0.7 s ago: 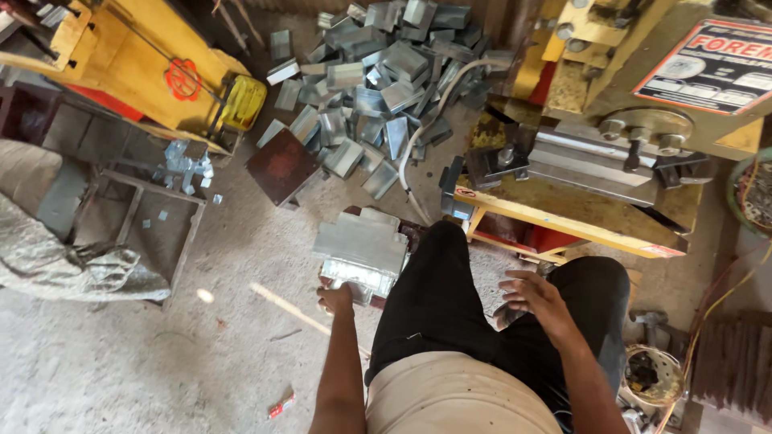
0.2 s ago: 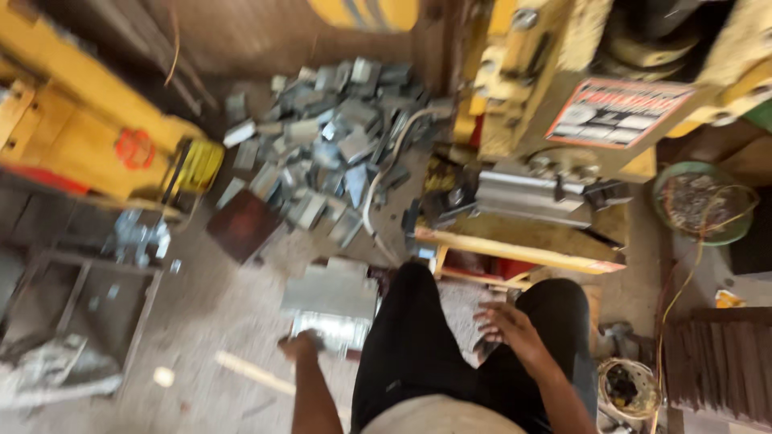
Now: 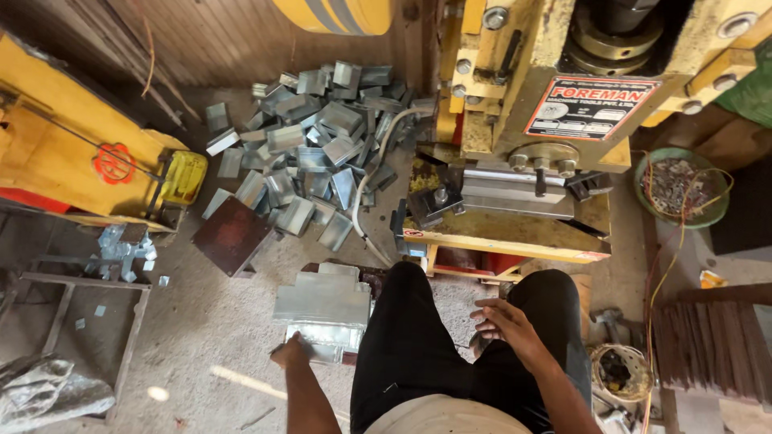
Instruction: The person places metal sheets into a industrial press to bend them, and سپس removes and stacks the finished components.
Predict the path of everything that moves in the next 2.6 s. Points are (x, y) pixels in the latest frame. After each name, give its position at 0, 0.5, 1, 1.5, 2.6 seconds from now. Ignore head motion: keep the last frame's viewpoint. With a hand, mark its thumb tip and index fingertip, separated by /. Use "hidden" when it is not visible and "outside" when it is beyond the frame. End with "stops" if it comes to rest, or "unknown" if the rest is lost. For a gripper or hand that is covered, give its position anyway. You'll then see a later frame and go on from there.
flat notched metal sheet: (322, 301) (317, 306) (298, 319) (296, 301) (525, 294)
left hand: (298, 327)/(287, 343) (264, 334)/(267, 345) (252, 341)/(236, 365) (246, 311)/(230, 318) (490, 292)/(487, 284)
right hand: (488, 309)/(478, 304) (487, 304)/(478, 301) (483, 302)/(473, 300) (485, 301)/(474, 301) (561, 305)/(557, 293)

